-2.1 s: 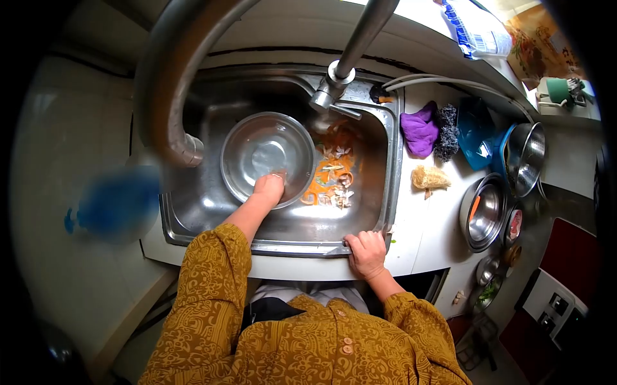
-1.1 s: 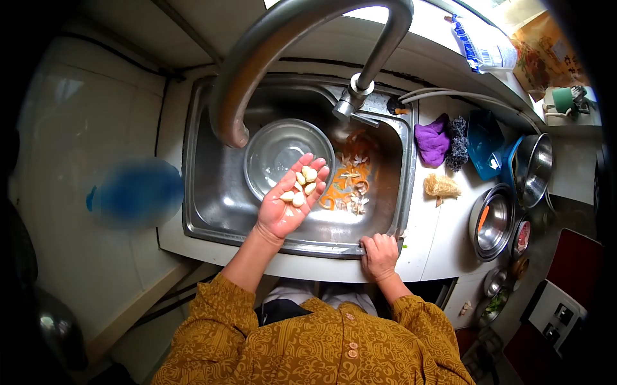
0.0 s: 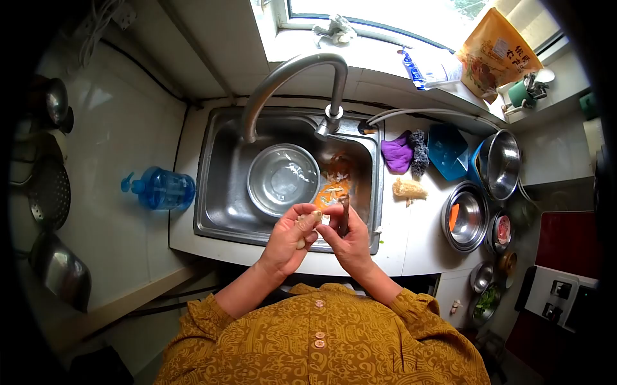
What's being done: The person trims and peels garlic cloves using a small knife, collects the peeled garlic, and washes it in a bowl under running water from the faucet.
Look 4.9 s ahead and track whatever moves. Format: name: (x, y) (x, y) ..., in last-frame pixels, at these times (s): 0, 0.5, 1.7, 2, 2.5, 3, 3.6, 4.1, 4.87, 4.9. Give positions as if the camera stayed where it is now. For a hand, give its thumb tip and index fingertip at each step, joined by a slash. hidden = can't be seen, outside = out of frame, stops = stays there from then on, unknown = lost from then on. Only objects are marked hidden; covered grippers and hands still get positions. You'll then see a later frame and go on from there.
handful of peeled garlic cloves: (308, 225) (325, 233) (320, 232) (316, 234) (320, 233) (319, 232) (326, 230) (300, 228) hidden hidden
small paring knife: (344, 216) (357, 226) (344, 243) (344, 239) (346, 238) (347, 232) (359, 223) (355, 198) hidden hidden
left hand: (312, 215)/(313, 210) (330, 228)/(329, 222) (326, 229)/(327, 224) (327, 230)/(328, 224) (332, 231)/(331, 224) (332, 228)/(331, 223) (336, 228)/(336, 217) (311, 226)/(314, 219) (243, 143)/(249, 138) (244, 142)/(250, 137)
right hand: (322, 223)/(325, 213) (337, 232)/(336, 222) (348, 257)/(354, 241) (351, 252)/(355, 236) (353, 250)/(356, 234) (354, 244)/(357, 226) (364, 237)/(368, 225) (356, 208)/(361, 203) (332, 143)/(331, 142) (330, 146)/(328, 143)

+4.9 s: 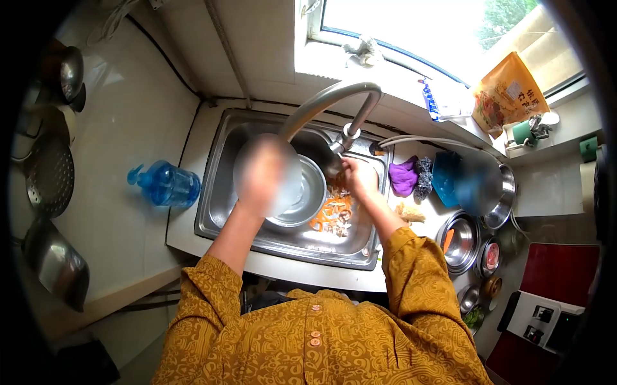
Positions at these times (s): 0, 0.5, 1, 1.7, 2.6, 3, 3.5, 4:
handful of peeled garlic cloves: hidden hidden (281, 159) (275, 156) (306, 172) (288, 157) (265, 194) (248, 224)
small paring knife: hidden hidden hidden hidden (364, 152) (356, 159) (355, 179) (276, 172)
metal faucet lever handle: (342, 157) (341, 156) (342, 155) (344, 156) (348, 152) (333, 158) (325, 154) (325, 154)
left hand: (263, 150)/(270, 146) (286, 144)/(291, 156) (272, 134)/(277, 146) (277, 130)/(281, 127) (298, 155)/(308, 155) (280, 146)/(285, 139) (270, 169)/(280, 172) (241, 212)/(250, 214)
right hand: (344, 164)/(343, 161) (343, 174)/(344, 168) (344, 167)/(343, 164) (347, 168)/(346, 160) (358, 159)/(361, 158) (347, 168)/(349, 165) (345, 176)/(348, 169) (281, 172)/(277, 170)

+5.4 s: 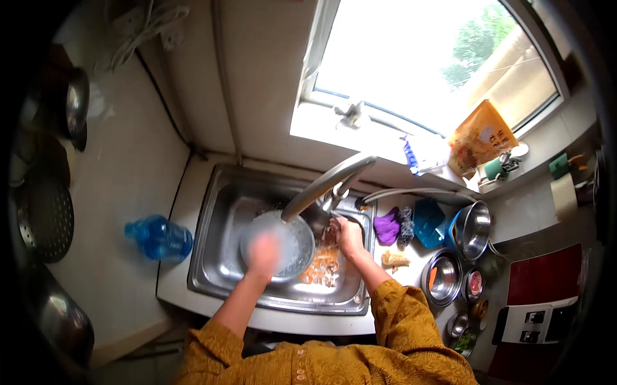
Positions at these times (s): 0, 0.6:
left hand: (271, 237)/(274, 237) (274, 260)/(269, 259)
right hand: (333, 224)/(333, 222) (317, 279)/(317, 279)

